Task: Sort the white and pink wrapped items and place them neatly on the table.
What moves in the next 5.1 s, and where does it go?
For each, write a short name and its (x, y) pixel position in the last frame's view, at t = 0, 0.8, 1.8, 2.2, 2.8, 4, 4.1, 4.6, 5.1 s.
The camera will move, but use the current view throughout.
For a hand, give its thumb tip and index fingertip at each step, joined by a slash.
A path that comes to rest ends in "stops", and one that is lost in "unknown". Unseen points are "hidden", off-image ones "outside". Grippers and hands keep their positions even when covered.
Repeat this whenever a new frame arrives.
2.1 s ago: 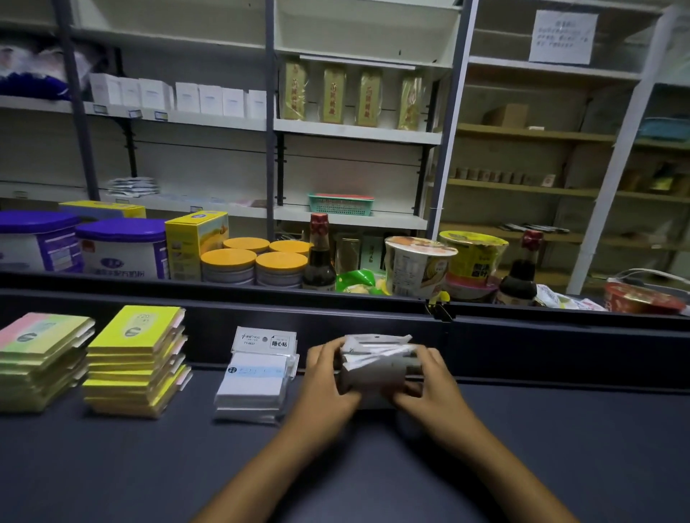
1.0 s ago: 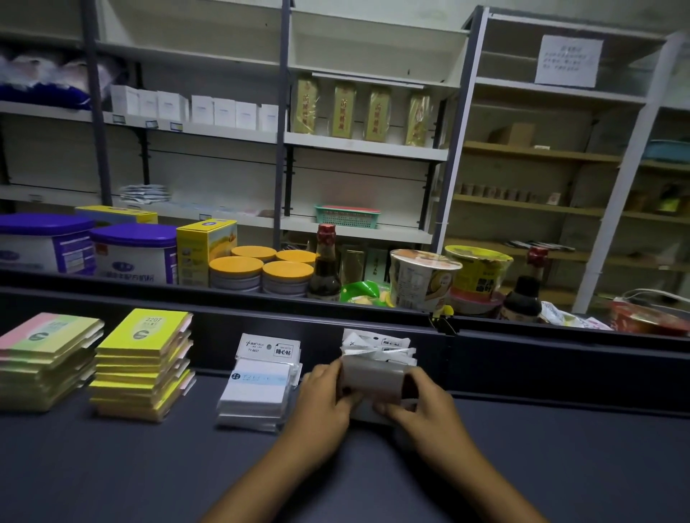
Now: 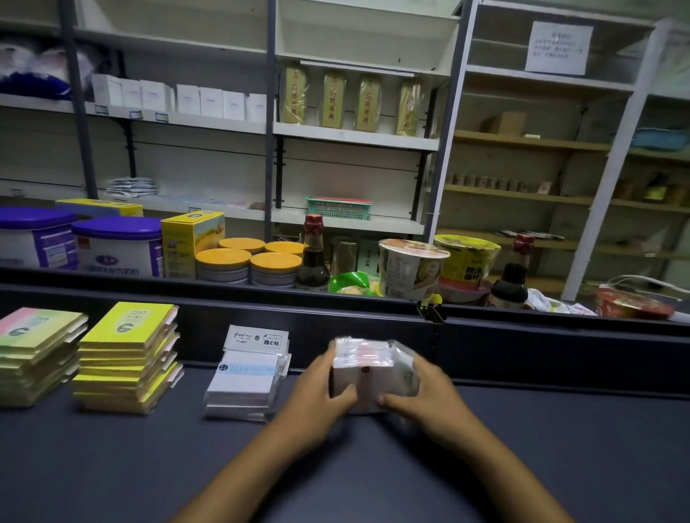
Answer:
stack of white note packs with pink stripe: (372, 373) (371, 372) (379, 354) (365, 366) (365, 369) (361, 383) stops
left hand: (353, 383)/(352, 338) (352, 383)/(353, 358) (358, 379)/(348, 346) (352, 390)/(350, 355) (346, 391)/(343, 366) (357, 371)/(342, 401) (360, 378)/(342, 394) (351, 398)/(351, 384) (348, 419)/(346, 392)
right hand: (379, 398)/(384, 344) (376, 395)/(382, 339) (391, 374)/(398, 327) (376, 389)/(379, 354) (373, 393)/(372, 363) (378, 373)/(383, 401) (377, 375)/(379, 375) (376, 409)/(372, 365) (381, 425)/(378, 365)

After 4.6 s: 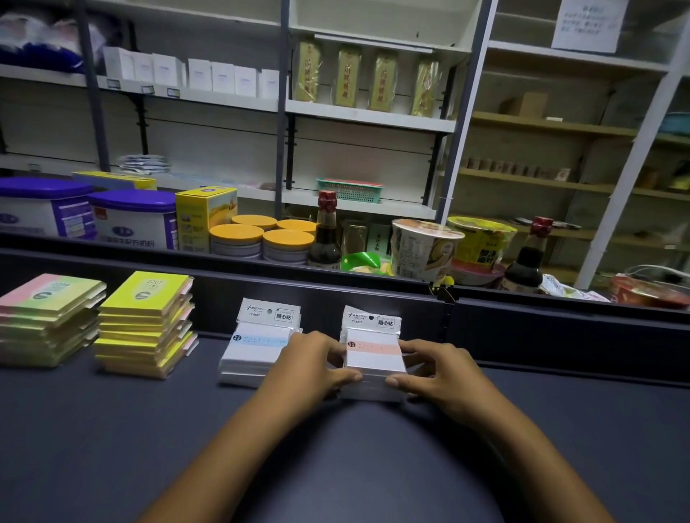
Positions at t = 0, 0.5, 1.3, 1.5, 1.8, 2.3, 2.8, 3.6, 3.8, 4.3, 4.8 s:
stack of white note packs with blue stripe: (259, 344) (259, 344) (259, 344) (259, 344) (246, 344) (258, 314) (256, 322) (259, 296) (257, 296) (255, 328) (255, 336)
left hand: (361, 371)/(362, 359) (359, 391)/(356, 367) (303, 315)/(299, 309) (246, 322)/(237, 316) (245, 336)/(232, 330) (252, 335)/(245, 293) (245, 342)/(258, 307) (257, 333)/(248, 295) (250, 324)/(245, 294) (245, 339)/(253, 303) (247, 348)/(258, 314)
right hand: (386, 383)/(383, 341) (390, 399)/(389, 342) (384, 325)/(389, 311) (317, 327)/(328, 312) (273, 336)/(294, 338) (284, 342)/(298, 309) (280, 346)/(283, 320) (277, 331)/(287, 311) (271, 329)/(296, 306) (280, 357)/(285, 320) (277, 362)/(283, 311)

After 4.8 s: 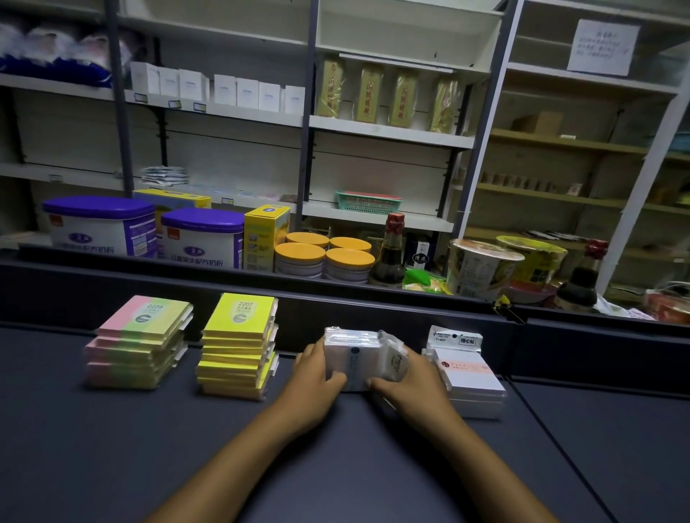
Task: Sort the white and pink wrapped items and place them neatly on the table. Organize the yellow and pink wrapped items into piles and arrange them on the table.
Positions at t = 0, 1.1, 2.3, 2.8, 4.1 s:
stack of white note packs with blue stripe: (362, 359) (367, 325) (357, 353) (358, 366) (359, 365)
left hand: (338, 369)/(340, 335) (345, 358)/(340, 331) (338, 366)/(330, 363) (343, 368)/(336, 383) (210, 328)/(202, 337)
right hand: (369, 382)/(372, 333) (367, 365)/(373, 335) (374, 368)/(374, 365) (379, 369)/(377, 385) (255, 333)/(278, 340)

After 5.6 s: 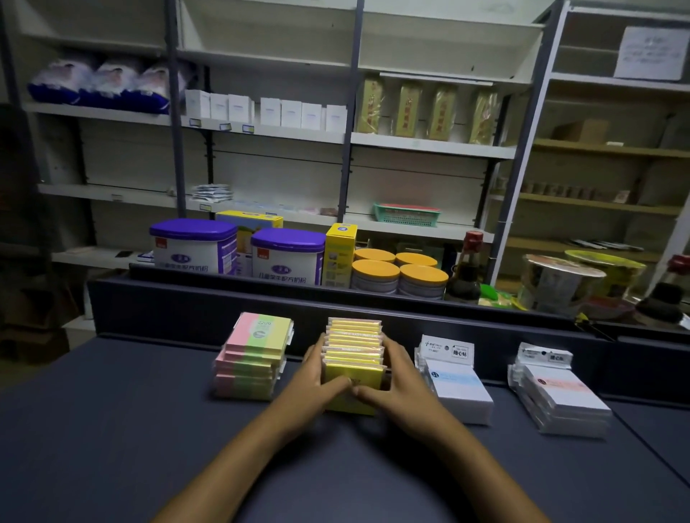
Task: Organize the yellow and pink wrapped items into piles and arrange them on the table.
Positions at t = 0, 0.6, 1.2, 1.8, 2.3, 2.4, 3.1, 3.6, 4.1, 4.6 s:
stack of yellow note packs: (354, 363) (352, 367) (354, 368) (353, 368) (356, 375) (355, 375) (357, 364) (356, 361) (358, 338) (357, 360)
left hand: (351, 383)/(345, 336) (345, 384)/(348, 344) (346, 388)/(335, 342) (361, 391)/(333, 302) (356, 404)/(337, 334) (360, 403)/(342, 337) (359, 399)/(348, 326) (358, 374)/(342, 339) (352, 340)/(352, 339) (344, 339)/(348, 370)
right hand: (351, 388)/(367, 329) (348, 386)/(352, 342) (352, 390)/(352, 342) (357, 397)/(366, 336) (355, 407)/(363, 337) (353, 407)/(363, 333) (356, 401)/(371, 331) (355, 379)/(375, 323) (363, 351)/(371, 340) (373, 341)/(365, 373)

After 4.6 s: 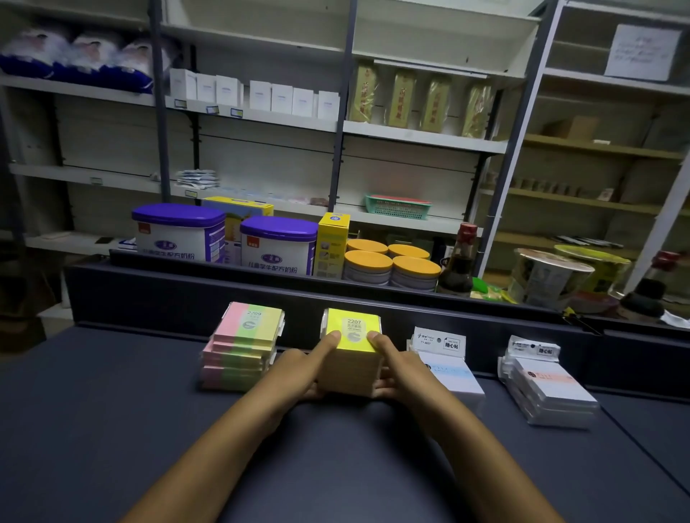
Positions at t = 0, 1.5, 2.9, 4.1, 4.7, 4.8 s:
stack of yellow note packs: (350, 352) (313, 347) stops
stack of pink and green note packs: (241, 346) (241, 346) (232, 348) (234, 342) (232, 314) (229, 313)
left hand: (338, 331)/(341, 362) (224, 302)/(228, 314) (221, 380)/(223, 324) (228, 364)/(243, 324) (214, 339)/(219, 297) (212, 339)/(222, 301)
right hand: (367, 333)/(358, 365) (309, 317)/(316, 290) (214, 384)/(261, 315) (222, 368)/(241, 313) (211, 342)/(252, 306) (208, 340)/(251, 307)

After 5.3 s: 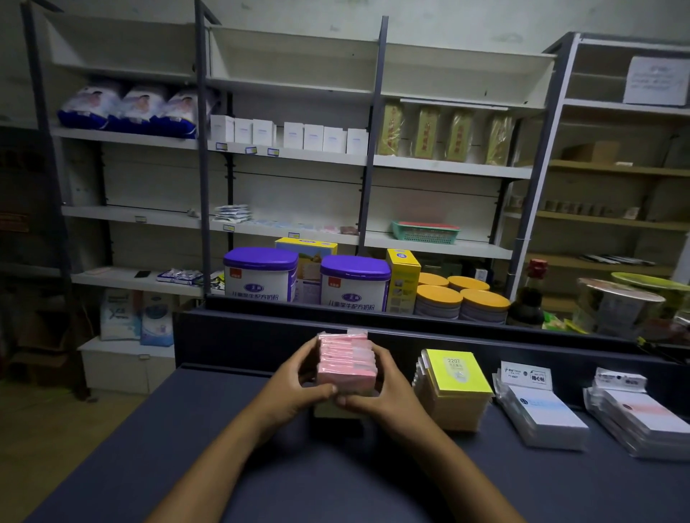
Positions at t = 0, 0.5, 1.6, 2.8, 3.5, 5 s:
stack of pink and green note packs: (346, 372) (346, 379) (347, 381) stops
left hand: (337, 398)/(330, 342) (336, 399)/(327, 345) (337, 403)/(332, 353) (335, 421)/(334, 365) (332, 412)/(338, 366) (330, 430)/(330, 411)
right hand: (335, 405)/(356, 344) (340, 404)/(352, 351) (338, 411)/(359, 351) (342, 422)/(345, 366) (346, 419)/(347, 371) (344, 425)/(353, 395)

